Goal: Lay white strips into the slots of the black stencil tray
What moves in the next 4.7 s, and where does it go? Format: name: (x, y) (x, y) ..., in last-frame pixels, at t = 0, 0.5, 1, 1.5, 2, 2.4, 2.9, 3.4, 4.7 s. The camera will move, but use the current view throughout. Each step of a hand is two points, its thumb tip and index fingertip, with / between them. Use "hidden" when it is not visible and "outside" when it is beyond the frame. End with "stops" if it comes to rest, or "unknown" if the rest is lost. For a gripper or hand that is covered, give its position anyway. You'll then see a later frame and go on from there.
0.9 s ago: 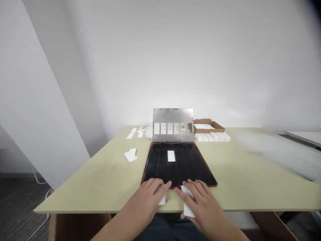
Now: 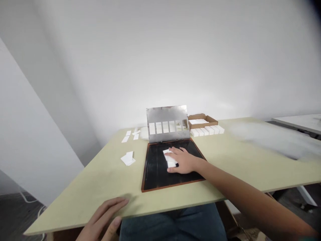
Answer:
stack of white cards: (170, 159) (174, 172) (177, 184) (180, 175) (196, 163) (211, 174) (200, 203) (198, 216) (187, 202)
left hand: (117, 217)/(127, 198) (163, 209)/(167, 191) unknown
right hand: (168, 172)/(166, 155) (171, 199)/(165, 168) (171, 199)/(167, 180) (178, 180)/(172, 177) (195, 162)/(193, 157) (212, 164)/(208, 160) (203, 176)/(188, 177) (198, 193)/(182, 194) (204, 199)/(198, 206)

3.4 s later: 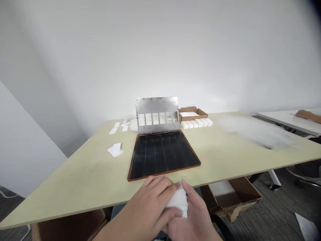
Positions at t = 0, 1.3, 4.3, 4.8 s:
stack of white cards: (178, 201) (171, 189) (190, 120) (191, 119)
left hand: (179, 213)/(185, 191) (169, 203)/(163, 185) unknown
right hand: (180, 181)/(165, 182) (184, 185)/(179, 192) (198, 127)/(200, 124) (199, 127)/(200, 123)

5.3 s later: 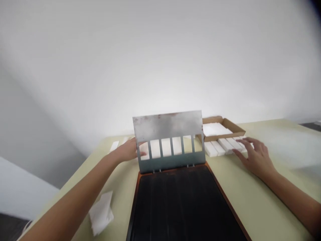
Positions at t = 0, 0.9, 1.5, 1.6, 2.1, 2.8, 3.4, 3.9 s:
clear plastic film sheet: hidden hidden (104, 114) (77, 124) (130, 184) (173, 194) (166, 208) (177, 223)
left hand: (147, 145)/(147, 139) (146, 142)/(145, 140) (78, 113)/(83, 111) (47, 108)/(59, 107) (94, 136)/(99, 134) (162, 161)/(172, 149) (173, 170)/(178, 173) (175, 182)/(188, 184)
right hand: (235, 148)/(238, 138) (235, 146)/(236, 138) (238, 137)/(240, 129) (227, 131)/(229, 120) (190, 148)/(181, 139) (177, 160)/(180, 175) (190, 170)/(191, 179) (195, 191)/(199, 192)

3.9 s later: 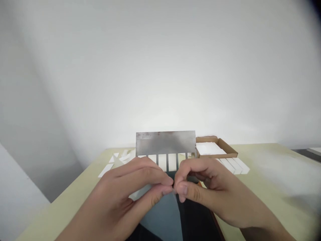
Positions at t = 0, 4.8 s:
clear plastic film sheet: (160, 214) (220, 203)
right hand: (174, 193)/(177, 195) (232, 145)/(230, 159)

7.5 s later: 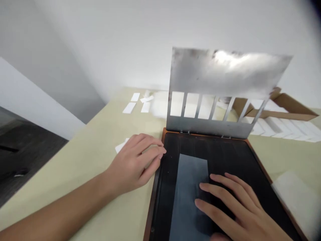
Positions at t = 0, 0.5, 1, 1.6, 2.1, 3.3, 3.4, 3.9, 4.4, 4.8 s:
translucent film strip: (182, 197) (181, 171) (180, 180) (178, 191) (170, 191) (167, 177) stops
translucent film strip: (199, 199) hidden hidden (202, 199) (207, 192) (186, 184) (185, 183) (189, 190) (187, 189) (190, 180)
left hand: (158, 156)/(166, 153) (152, 163)/(160, 154) unknown

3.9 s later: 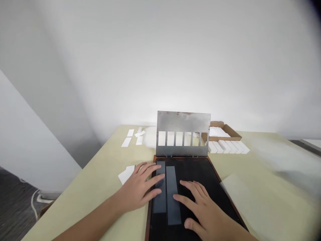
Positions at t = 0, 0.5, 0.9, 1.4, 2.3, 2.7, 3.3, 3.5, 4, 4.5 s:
clear plastic film sheet: (246, 204) (246, 204) (246, 204) (246, 204) (244, 190) (242, 188) (248, 168) (234, 146) (218, 162) (229, 162)
translucent film strip: (173, 194) (172, 193) (173, 187) stops
left hand: (158, 189)/(165, 177) (166, 196)/(171, 174) (166, 187)/(171, 169) (167, 183)/(171, 163) (166, 182)/(170, 167) (164, 179)/(170, 165) (171, 169)/(180, 160) (205, 153)/(210, 132) (200, 141)/(205, 145) (209, 147)/(220, 146)
right hand: (185, 226)/(176, 197) (183, 231)/(178, 193) (254, 189)/(246, 171) (251, 184)/(241, 173) (245, 190)/(237, 172) (242, 187)/(235, 172) (256, 167)/(253, 169) (247, 153)/(249, 151) (227, 148)/(216, 139) (229, 144)/(225, 154)

